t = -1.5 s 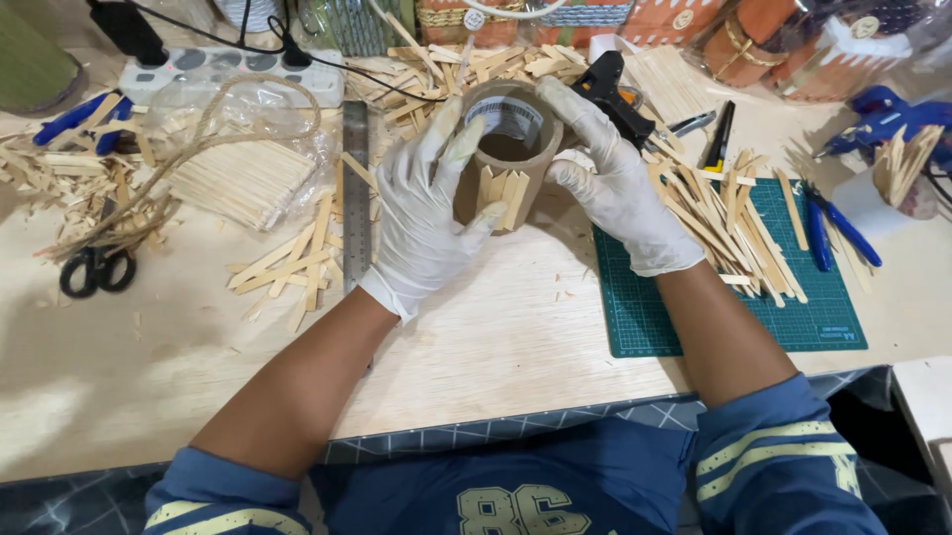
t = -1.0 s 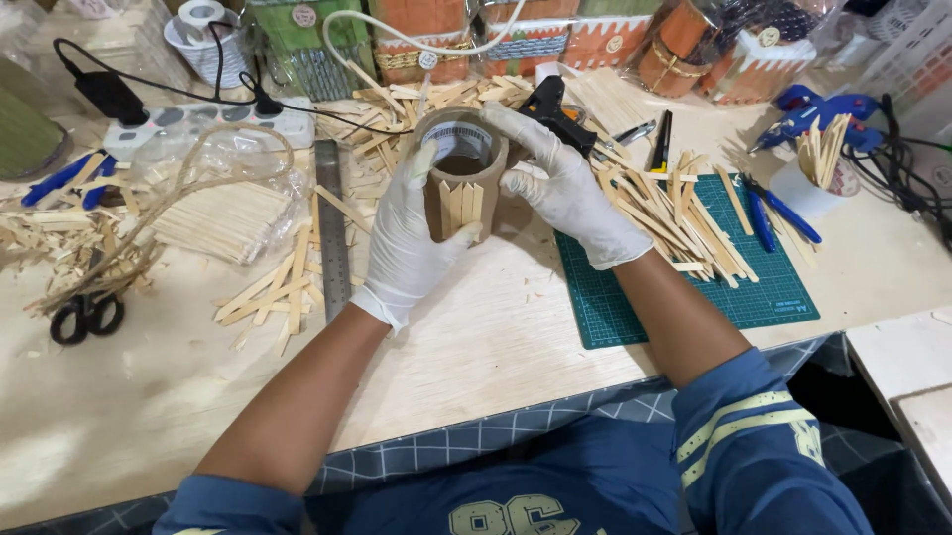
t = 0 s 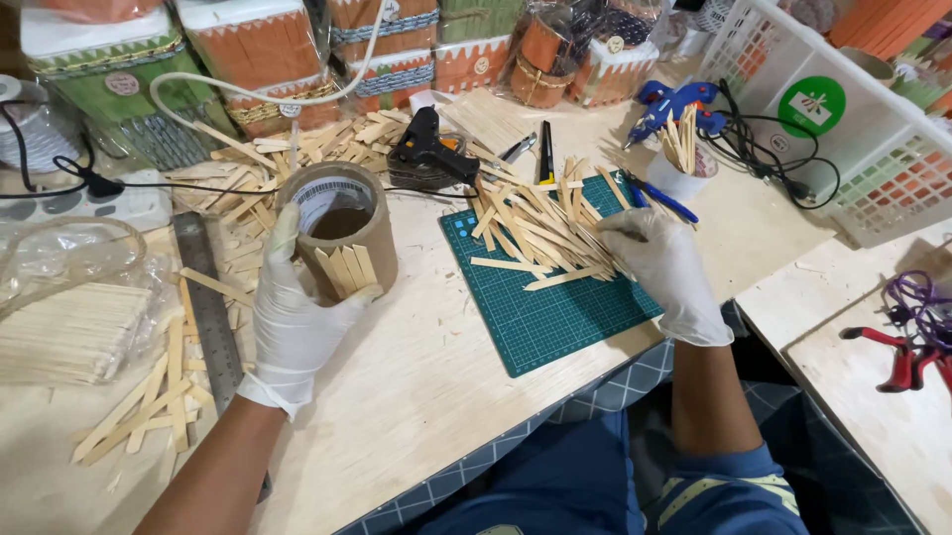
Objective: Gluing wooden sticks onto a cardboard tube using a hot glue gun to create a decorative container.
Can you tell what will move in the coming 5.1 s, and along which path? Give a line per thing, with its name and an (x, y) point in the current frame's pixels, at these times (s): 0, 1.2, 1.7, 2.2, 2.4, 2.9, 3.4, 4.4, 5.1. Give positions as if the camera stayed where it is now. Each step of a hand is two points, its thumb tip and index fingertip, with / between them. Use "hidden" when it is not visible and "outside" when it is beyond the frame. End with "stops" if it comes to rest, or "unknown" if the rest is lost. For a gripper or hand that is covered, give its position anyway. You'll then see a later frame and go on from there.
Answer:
black hot glue gun: (428, 147) (428, 147) (428, 147) (428, 147) (428, 147) (428, 147) (428, 147) (455, 129) (463, 250)
pointed wooden craft stick: (565, 276) (549, 271) (461, 224) (418, 252) (415, 256) (396, 281) (408, 270) (412, 274) (389, 259)
left hand: (383, 286)/(288, 206) (379, 288)/(286, 207) (379, 287)/(283, 202) (301, 282)/(211, 232) (320, 298)/(332, 312) (390, 308)/(391, 318) (382, 304)/(389, 314) (387, 313)/(391, 311) (373, 303)/(377, 296)
right hand: (597, 244)/(591, 224) (567, 271)/(564, 265) (469, 227)/(463, 223) (444, 234)/(434, 234) (438, 231)/(428, 235) (419, 256)/(421, 261) (470, 192)/(445, 182) (452, 159)/(460, 135) (455, 278)/(460, 264)

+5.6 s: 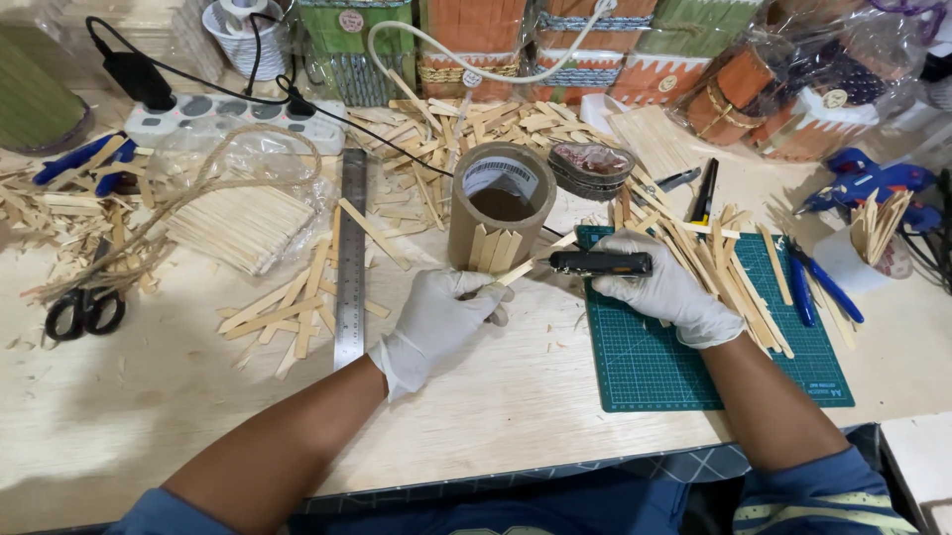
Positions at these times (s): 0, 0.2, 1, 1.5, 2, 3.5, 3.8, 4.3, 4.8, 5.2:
black hot glue gun: (599, 263) (596, 269) (591, 269) (590, 269) (591, 269) (583, 275) (581, 275) (603, 250) (663, 177) (598, 147)
pointed wooden craft stick: (535, 259) (534, 256) (532, 257) (533, 256) (533, 257) (520, 268) (520, 269) (527, 270) (549, 280) (551, 280)
left hand: (505, 295)/(510, 294) (502, 291)/(507, 294) (501, 292)/(506, 297) (502, 292)/(505, 299) (500, 293)/(506, 299) (503, 298)/(501, 309) (499, 298)/(495, 308) (496, 303)/(491, 312) (508, 313)/(505, 323) (505, 307)/(501, 331)
right hand: (585, 283)/(587, 254) (577, 289)/(585, 258) (578, 291)/(585, 266) (578, 293)/(588, 268) (577, 292)/(594, 269) (566, 298)/(595, 271) (566, 298)/(598, 271) (585, 279)/(601, 253) (659, 204)/(651, 193) (604, 182)/(618, 142)

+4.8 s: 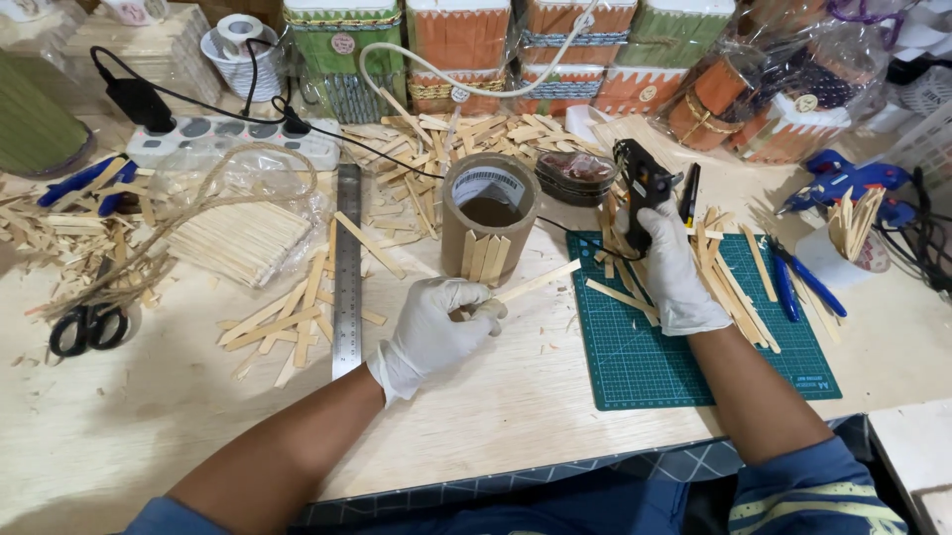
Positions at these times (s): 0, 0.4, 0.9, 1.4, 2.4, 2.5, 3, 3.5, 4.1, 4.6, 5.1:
black hot glue gun: (643, 181) (580, 155) (585, 161) stops
pointed wooden craft stick: (535, 281) (538, 281) (527, 269) (525, 284) (538, 257) (539, 249) (516, 259) (513, 255) stops
left hand: (498, 314)/(496, 324) (495, 308)/(491, 331) (488, 295)/(491, 316) (493, 309)/(492, 335) (532, 291)/(501, 177) (526, 303)/(497, 181) (532, 282)/(468, 209) (519, 274)/(468, 208) (510, 265)/(463, 209) stops
right hand: (640, 207)/(633, 196) (587, 188)/(599, 149) (569, 271)/(575, 244) (567, 275)/(563, 269) (528, 280)/(531, 276) (528, 271)/(533, 266) (517, 278)/(522, 282) (510, 282)/(514, 283) (509, 276)/(525, 283) (512, 274)/(519, 278) (509, 276)/(515, 275)

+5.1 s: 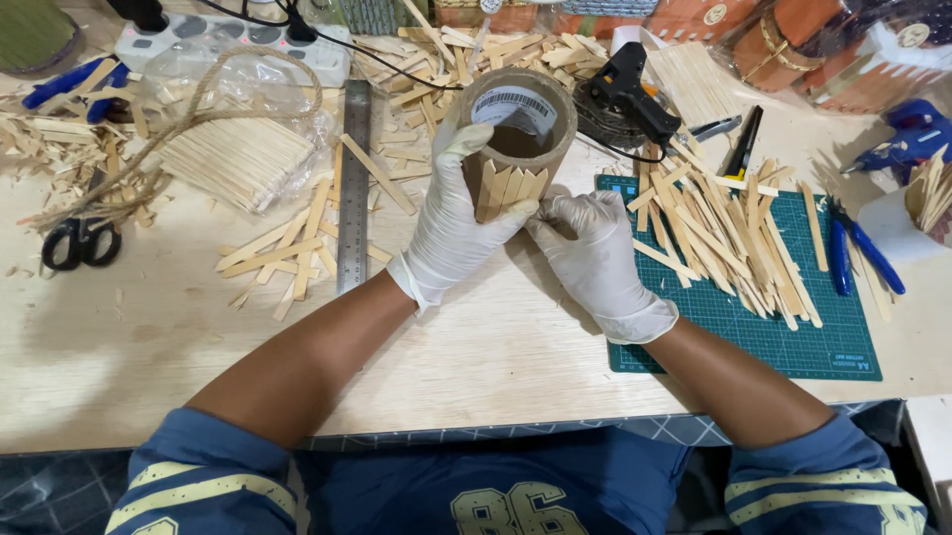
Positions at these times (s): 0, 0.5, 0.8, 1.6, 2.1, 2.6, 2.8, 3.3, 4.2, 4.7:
cardboard tube with wooden sticks glued on: (515, 141) (514, 141) (514, 142) (514, 142) (517, 139) (515, 141) (518, 140) (527, 152) stops
left hand: (529, 200)/(483, 133) (531, 203)/(483, 134) (531, 203)/(484, 133) (530, 200)/(480, 136) (531, 199)/(487, 133) (540, 226)/(455, 88) (539, 216)/(457, 92) (529, 227)/(496, 127) (540, 214)/(511, 114) (548, 219)/(514, 124)
right hand: (528, 219)/(536, 219) (533, 217)/(540, 221) (534, 217)/(542, 222) (533, 218)/(549, 229) (533, 223)/(551, 213) (549, 212)/(566, 179) (530, 228)/(554, 155) (529, 233)/(549, 177) (523, 220)/(549, 171) (519, 218)/(548, 165)

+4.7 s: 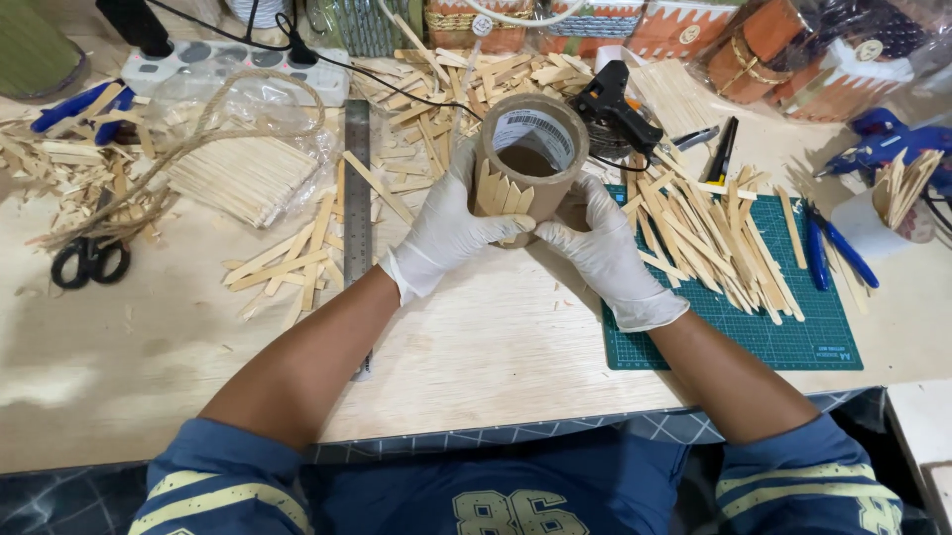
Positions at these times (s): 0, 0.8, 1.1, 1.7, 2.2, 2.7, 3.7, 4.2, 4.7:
right hand: (515, 226)/(540, 175) (752, 228)/(754, 211) (737, 278)/(747, 256) (763, 274)/(768, 258) (767, 269)/(787, 246) (764, 270)/(776, 256) (738, 262)/(746, 249) (736, 258)/(746, 247) (752, 259)/(759, 253)

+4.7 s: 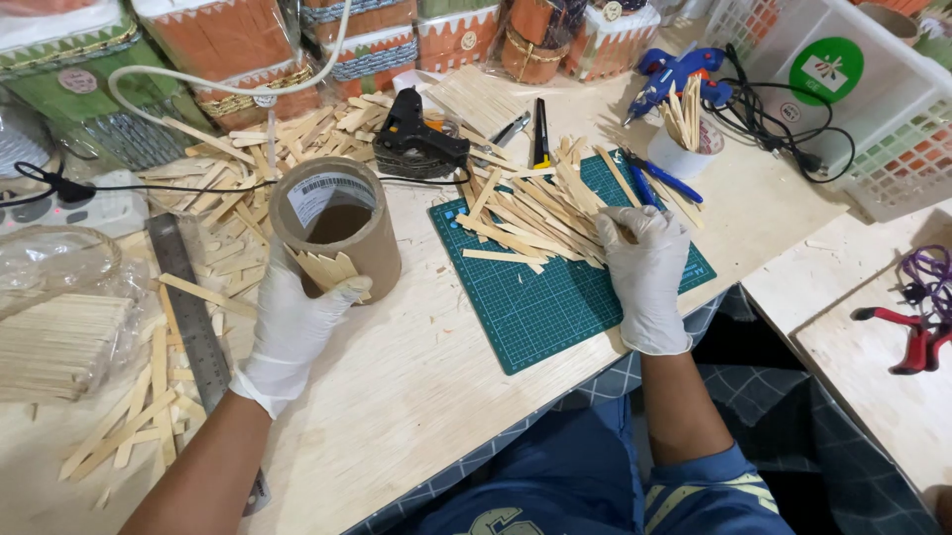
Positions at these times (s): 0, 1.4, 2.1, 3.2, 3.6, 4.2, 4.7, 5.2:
black hot glue gun: (416, 131) (416, 131) (416, 131) (416, 131) (416, 131) (416, 131) (407, 127) (467, 135)
pointed wooden craft stick: (582, 189) (472, 261) (388, 263) (380, 267) (393, 324) (420, 282) (415, 271) (414, 269)
left hand: (372, 278)/(307, 202) (380, 269)/(308, 213) (379, 279)/(312, 217) (377, 275)/(306, 209) (299, 313)/(304, 277) (396, 317)/(409, 334) (394, 313)/(406, 314) (409, 316)/(417, 316)
right hand: (598, 222)/(600, 215) (465, 314)/(468, 307) (393, 293)/(394, 289) (392, 307)/(398, 281) (409, 288)/(410, 297) (493, 207)/(459, 178) (425, 160)/(429, 110) (465, 173)/(452, 164)

